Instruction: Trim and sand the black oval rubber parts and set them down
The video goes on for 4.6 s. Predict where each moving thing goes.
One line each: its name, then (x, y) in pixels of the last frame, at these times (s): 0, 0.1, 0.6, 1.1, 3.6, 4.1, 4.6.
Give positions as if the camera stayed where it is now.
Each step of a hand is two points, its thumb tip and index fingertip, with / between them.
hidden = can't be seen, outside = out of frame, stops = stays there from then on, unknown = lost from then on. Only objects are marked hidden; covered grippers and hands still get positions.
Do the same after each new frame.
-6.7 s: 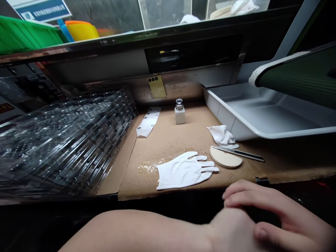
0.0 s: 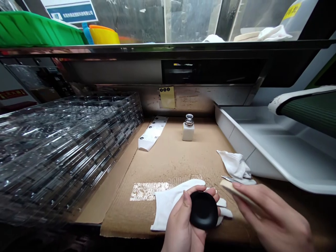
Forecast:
black oval rubber part: (203, 210) (203, 210) (205, 216) (204, 211) hidden hidden (201, 224)
beige half-round sanding pad: (242, 196) (229, 215) (229, 210) (221, 209) hidden hidden (193, 238)
right hand: (236, 204)/(231, 190) (232, 214)/(223, 200) (227, 214)/(215, 201) (226, 213)/(213, 203) (180, 189)/(172, 178) unknown

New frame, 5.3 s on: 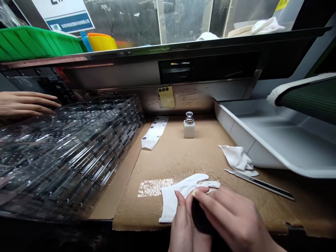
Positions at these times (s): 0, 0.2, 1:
black oval rubber part: (203, 214) (201, 212) (204, 205)
beige half-round sanding pad: (200, 198) (204, 200) (221, 206)
left hand: (178, 189)/(206, 190) (176, 188)/(205, 188) (178, 186)/(204, 182)
right hand: (207, 215)/(195, 200) (204, 211)/(192, 200) (218, 210)/(214, 199)

